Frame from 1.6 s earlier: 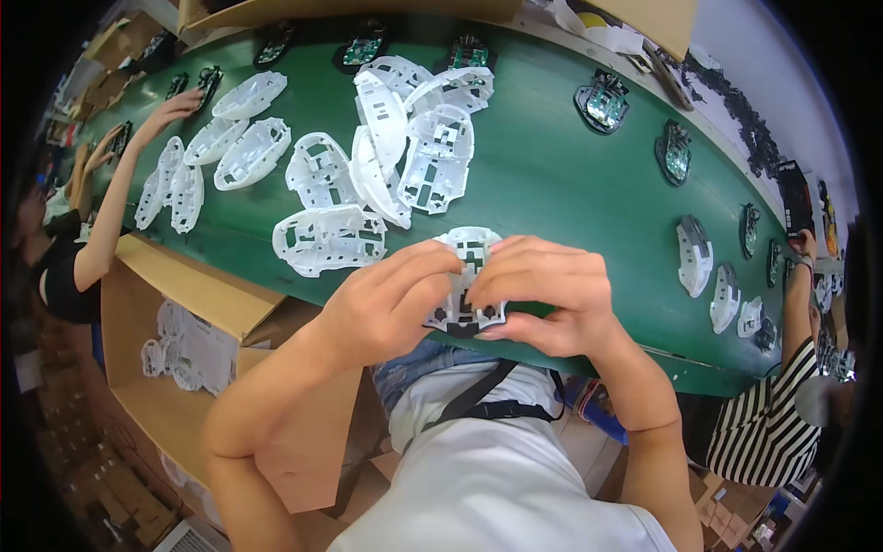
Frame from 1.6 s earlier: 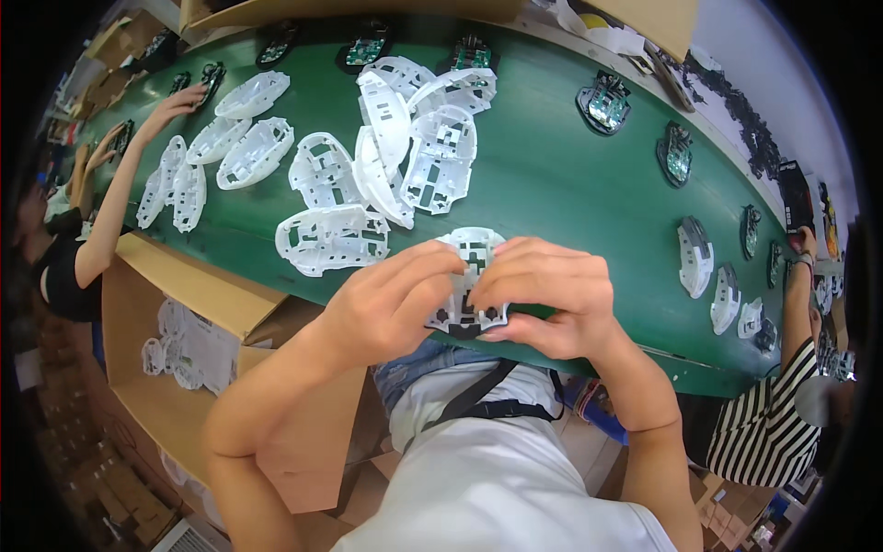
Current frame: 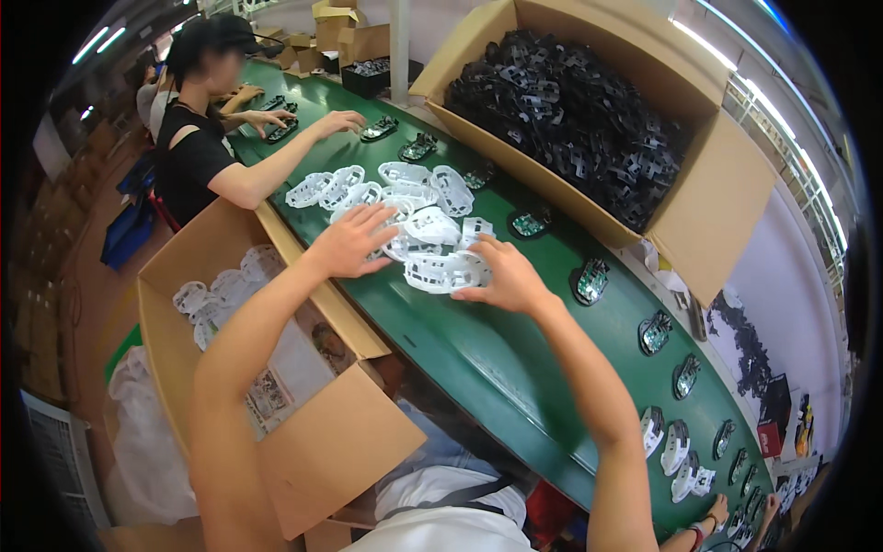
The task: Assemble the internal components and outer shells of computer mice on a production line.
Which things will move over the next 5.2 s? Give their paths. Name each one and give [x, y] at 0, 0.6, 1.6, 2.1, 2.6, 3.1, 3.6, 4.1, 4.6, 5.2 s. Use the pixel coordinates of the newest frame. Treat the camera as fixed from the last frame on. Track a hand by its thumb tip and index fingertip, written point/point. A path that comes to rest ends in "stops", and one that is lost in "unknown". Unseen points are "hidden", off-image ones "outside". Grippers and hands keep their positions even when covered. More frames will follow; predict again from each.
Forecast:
white mouse shell: hidden [474, 270] [523, 311] [534, 327] [530, 365] [529, 377] [520, 365] [521, 375] [528, 357] [534, 362]
black plastic insert: hidden hidden hidden [562, 345] [543, 371] [530, 390] [532, 362] [544, 382] [530, 369] [520, 347]
white mouse shell: [444, 272] [409, 256] stops
pile of white mouse shells: [393, 210] [369, 176] [378, 188] stops
left hand: [387, 263]/[396, 233] [353, 214]/[384, 188] [527, 314]/[520, 294] [538, 351]/[527, 318] [536, 396]/[532, 355] [530, 400]/[518, 366] [534, 387]/[530, 356] [510, 382]/[511, 356] [509, 373]/[524, 339] [508, 363]/[522, 335]
right hand: [459, 297]/[471, 247] [488, 273]/[483, 239] [570, 163]/[574, 145] [583, 334]/[585, 324] [564, 366]/[569, 367] [546, 385]/[554, 384] [511, 384]/[533, 349] [516, 392]/[542, 366] [523, 384]/[540, 361] [511, 373]/[535, 341]

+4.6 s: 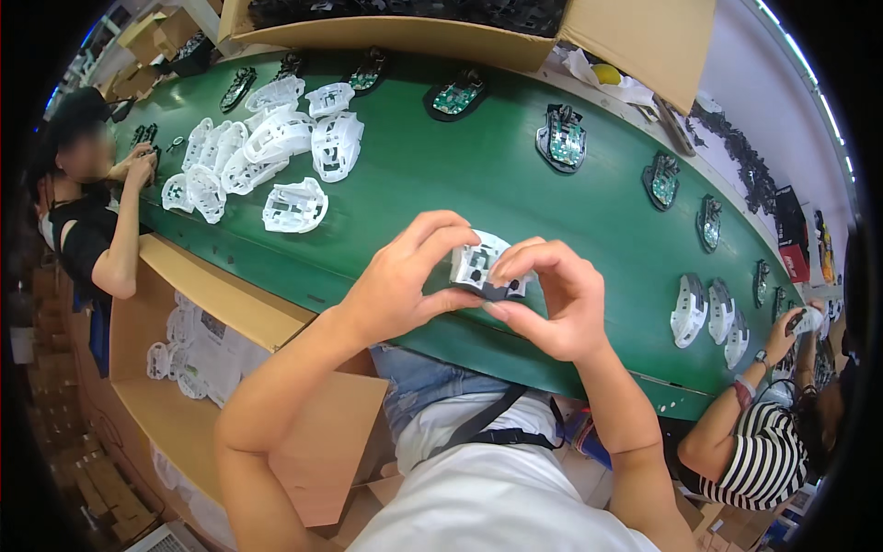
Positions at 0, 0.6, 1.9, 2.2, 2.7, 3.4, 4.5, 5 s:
white mouse shell: [488, 265] [499, 270] [610, 236] stops
black plastic insert: [494, 290] [467, 263] [586, 218] stops
white mouse shell: [335, 146] [335, 146] [410, 163] [429, 195] [418, 176] [418, 208] [438, 232] [428, 253]
black plastic insert: hidden hidden hidden hidden [483, 88] [507, 265] [451, 240] [441, 273]
left hand: [471, 298]/[470, 247] [462, 288]/[467, 242] [405, 196]/[397, 161] [431, 220]/[423, 162] [438, 199]/[405, 154] [427, 223]/[426, 187] [434, 283]/[435, 230] [438, 295]/[415, 254]
right hand: [491, 315]/[503, 275] [470, 302]/[485, 246] [501, 52]/[507, 28] outside [480, 94]/[483, 69] [518, 277]/[500, 230] [454, 251]/[476, 231] [439, 280]/[429, 223]

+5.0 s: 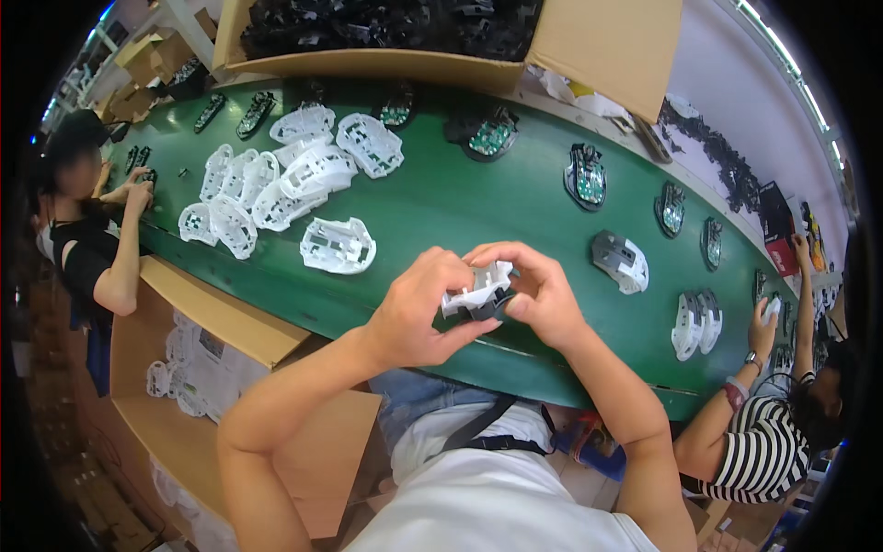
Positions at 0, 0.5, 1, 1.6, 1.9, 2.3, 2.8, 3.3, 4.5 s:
white mouse shell: [477, 288] [456, 259] [448, 269] [452, 264] [446, 271] [448, 274] [441, 265] [439, 245] [540, 281]
black plastic insert: [494, 306] [457, 276] [451, 281] [441, 264] [442, 263] [442, 280] [428, 281] [433, 246] [551, 251]
white mouse shell: [338, 246] [338, 246] [338, 246] [338, 246] [338, 246] [338, 246] [338, 246] [338, 246] [378, 236]
left hand: [488, 326]/[476, 291] [467, 296]/[454, 257] [475, 319]/[449, 262] [444, 266]/[448, 235] [466, 327]/[453, 243] [460, 309]/[450, 250] [434, 298]/[428, 260] [429, 287]/[421, 244] [383, 263]/[393, 212]
right hand: [495, 313]/[477, 261] [483, 283]/[488, 266] [482, 279]/[488, 274] [438, 311]/[442, 255] [434, 306]/[438, 265] [438, 301]/[456, 266] [460, 279]/[465, 267] [435, 288]/[444, 241] [495, 129]/[463, 111]

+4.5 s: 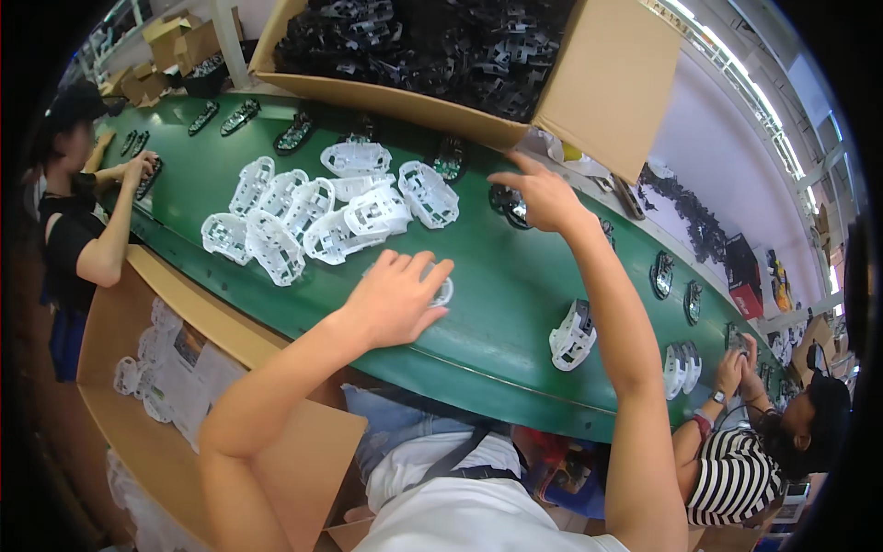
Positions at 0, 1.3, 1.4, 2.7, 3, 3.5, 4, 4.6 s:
white mouse shell: [430, 286] [423, 298] [426, 294] [438, 312] [436, 312] [449, 328] [444, 340] [434, 323]
black plastic insert: [506, 201] [466, 310] [469, 309] [454, 333] [439, 324] [454, 331] [443, 349] [437, 318]
left hand: [434, 311]/[451, 267] [422, 313]/[421, 278] [427, 312]/[424, 278] [449, 343]/[426, 320] [453, 350]/[422, 312] [458, 361]/[460, 298] [443, 393]/[463, 302] [444, 372]/[432, 289]
right hand: [533, 200]/[506, 179] [455, 316]/[459, 295] [459, 316]/[462, 291] [465, 323]/[474, 296] [463, 341]/[472, 295] [428, 351]/[448, 306] [414, 381]/[426, 314] [406, 356]/[430, 321]

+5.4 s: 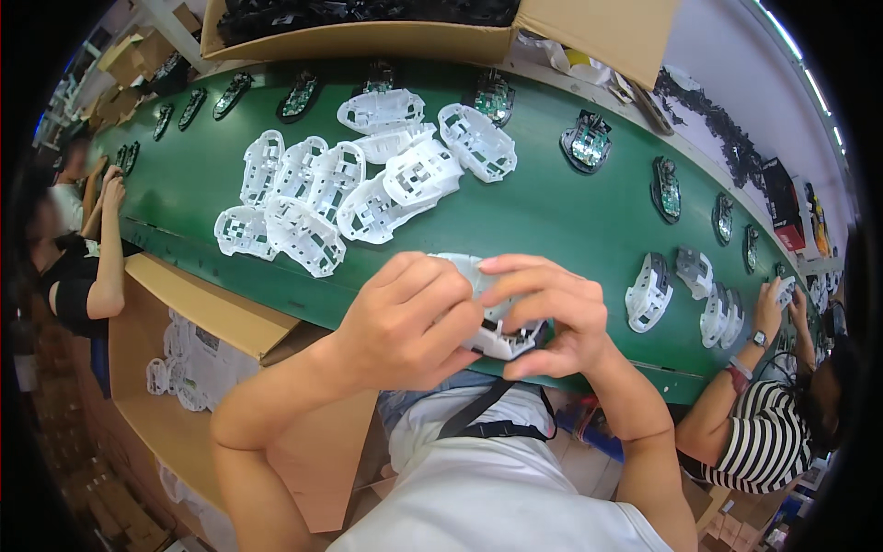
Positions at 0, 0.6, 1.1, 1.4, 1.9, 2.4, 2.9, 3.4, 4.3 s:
white mouse shell: [486, 306] [482, 312] [452, 351] [456, 343] [449, 299] [431, 288] [432, 303] [585, 258] [583, 274]
black plastic insert: [527, 335] [517, 342] [477, 373] [477, 354] [440, 356] [458, 298] [474, 339] [588, 217] [588, 240]
pile of white mouse shells: [341, 182] [341, 182] [341, 182] [341, 182] [341, 182] [341, 182] [341, 182] [326, 175] [244, 182]
left hand: [467, 348]/[470, 311] [470, 348]/[475, 318] [496, 383]/[434, 347] [493, 378]/[434, 338] [427, 327]/[430, 299] [439, 323]/[424, 299] [421, 336]/[412, 329] [417, 261]/[427, 183] [236, 210]/[241, 172]
right hand: [492, 365]/[510, 322] [482, 373]/[504, 328] [459, 379]/[461, 353] [459, 377]/[462, 340] [462, 344]/[472, 297] [452, 341]/[460, 262] [436, 370]/[466, 308] [568, 217]/[583, 181] [324, 229]/[308, 160]

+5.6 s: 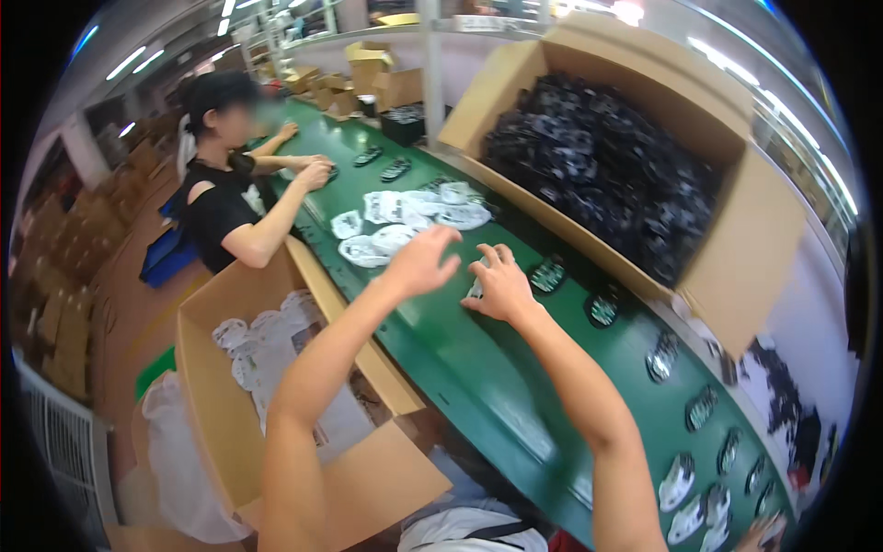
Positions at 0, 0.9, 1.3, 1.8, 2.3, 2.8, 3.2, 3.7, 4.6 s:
white mouse shell: [477, 286] [557, 363] [556, 365] [550, 364] [511, 361] [533, 375] [532, 382] [553, 402] [554, 434]
bunch of black plastic inserts: hidden [609, 219] [620, 236] [604, 210] [595, 402] [577, 445] [577, 445] [577, 445] hidden
black plastic insert: hidden hidden hidden hidden [649, 371] [658, 373] [645, 393] [578, 426] [565, 439]
left hand: [447, 259]/[447, 237] [560, 370]/[534, 363] [557, 343]/[550, 361] [538, 335]/[531, 361] [520, 319]/[519, 333] [531, 360]/[543, 347] [547, 384]/[549, 363] [553, 422]/[559, 387] [551, 456]/[557, 423]
right hand: [466, 300]/[472, 263] [601, 212]/[604, 204] [617, 237]/[615, 216] [594, 200]/[601, 191] [598, 403]/[610, 380] [660, 379]/[665, 357] [645, 397]/[653, 376] [606, 418]/[610, 405] [576, 429]/[583, 416]

